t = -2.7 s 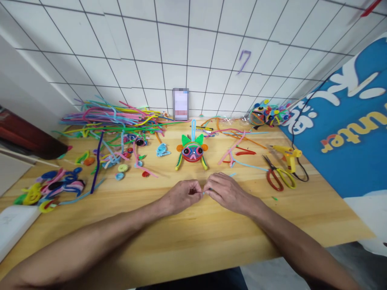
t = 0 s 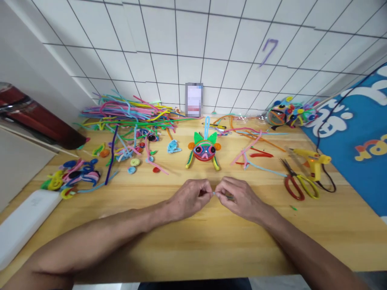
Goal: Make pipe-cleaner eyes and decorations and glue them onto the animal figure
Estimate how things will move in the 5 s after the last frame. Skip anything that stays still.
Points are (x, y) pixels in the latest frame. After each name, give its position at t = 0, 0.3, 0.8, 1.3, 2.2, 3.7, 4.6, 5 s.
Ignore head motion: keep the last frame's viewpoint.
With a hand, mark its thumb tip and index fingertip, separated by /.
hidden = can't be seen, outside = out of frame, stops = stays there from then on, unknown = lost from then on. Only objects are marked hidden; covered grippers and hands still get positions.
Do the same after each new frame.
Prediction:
light blue pipe cleaner: (214, 193) (216, 188) (214, 193) (214, 191) (225, 179) (218, 192) (229, 182) (232, 187)
left hand: (208, 195)/(207, 199) (212, 190)/(211, 195) (206, 199)/(209, 198) (210, 195)/(208, 196) (215, 181)/(212, 181) (213, 165)/(206, 171) (213, 160)/(208, 165) (212, 169)/(205, 173)
right hand: (219, 191)/(220, 196) (222, 187)/(222, 193) (221, 191)/(220, 196) (220, 190)/(219, 197) (228, 182)/(233, 185) (211, 171)/(217, 175) (212, 164)/(217, 169) (210, 172)/(215, 175)

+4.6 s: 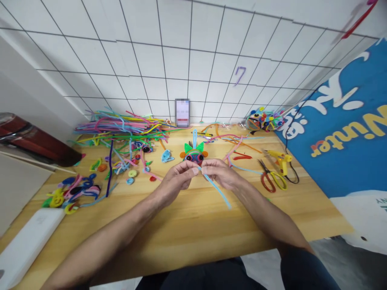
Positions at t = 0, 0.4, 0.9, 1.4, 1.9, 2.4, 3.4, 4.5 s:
light blue pipe cleaner: (213, 184) (215, 188) (203, 190) (213, 193) (213, 191) (203, 191) (206, 188) (209, 189)
left hand: (199, 169)/(197, 172) (199, 176)/(195, 179) (197, 171)/(193, 175) (199, 176)/(194, 180) (199, 173)/(196, 176) (197, 171)/(192, 176) (198, 170)/(194, 176) (199, 177)/(193, 180)
right hand: (199, 171)/(203, 174) (198, 177)/(203, 180) (195, 173)/(200, 177) (198, 179)/(203, 182) (197, 177)/(203, 180) (195, 176)/(200, 179) (195, 175)/(200, 179) (196, 178)/(203, 182)

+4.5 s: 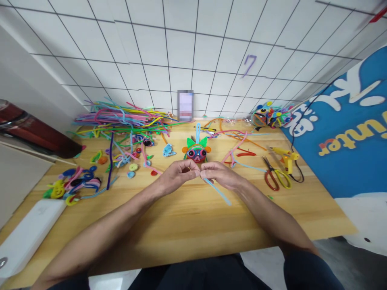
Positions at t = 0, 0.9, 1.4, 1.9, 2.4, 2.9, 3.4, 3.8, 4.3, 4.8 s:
light blue pipe cleaner: (212, 185) (209, 182) (211, 182) (202, 182) (208, 182) (210, 181) (207, 178) (201, 179) (207, 179) (205, 176)
left hand: (202, 173)/(196, 176) (201, 168)/(195, 171) (201, 168)/(197, 170) (200, 166)/(196, 171) (202, 169)/(197, 172) (201, 167)/(197, 171) (200, 164)/(196, 171) (201, 167)/(196, 172) (201, 168)/(197, 170) (199, 164)/(195, 170)

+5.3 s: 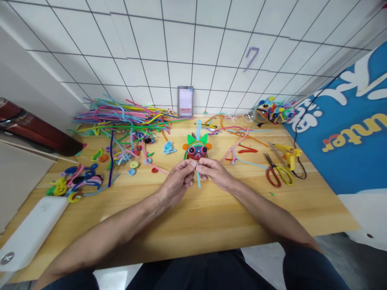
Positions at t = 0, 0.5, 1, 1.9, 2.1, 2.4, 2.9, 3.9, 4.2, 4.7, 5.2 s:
light blue pipe cleaner: (198, 175) (202, 175) (206, 171) (204, 167) (206, 172) (201, 166) stops
left hand: (199, 161)/(195, 166) (201, 163)/(196, 168) (204, 169)/(199, 170) (201, 163)/(200, 165) (203, 167)/(199, 170) (200, 162)/(195, 165) (201, 162)/(197, 166) (203, 166)/(198, 167) (200, 162)/(196, 166) (199, 165)/(197, 168) (203, 166)/(198, 168)
right hand: (196, 167)/(201, 171) (197, 169)/(204, 172) (203, 170)/(210, 173) (203, 165)/(207, 168) (201, 170)/(206, 172) (199, 164)/(202, 167) (201, 164)/(201, 167) (202, 166)/(203, 169) (201, 164)/(201, 167) (203, 166)/(203, 170) (203, 167)/(204, 170)

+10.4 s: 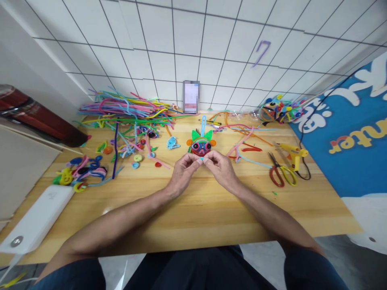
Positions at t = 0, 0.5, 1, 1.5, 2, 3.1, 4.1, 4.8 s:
light blue pipe cleaner: (202, 160) (200, 158) (199, 159) (201, 159) (199, 162) (210, 172) stops
left hand: (203, 160)/(199, 162) (200, 156)/(197, 160) (199, 157)/(196, 162) (201, 157)/(199, 160) (201, 160)/(198, 164) (211, 172)/(208, 173) stops
right hand: (204, 159)/(205, 163) (202, 160)/(200, 157) (201, 160)/(200, 161) (202, 160)/(200, 158) (202, 162)/(200, 161) (210, 173)/(211, 170) (210, 174)/(211, 172) (211, 173)/(213, 169)

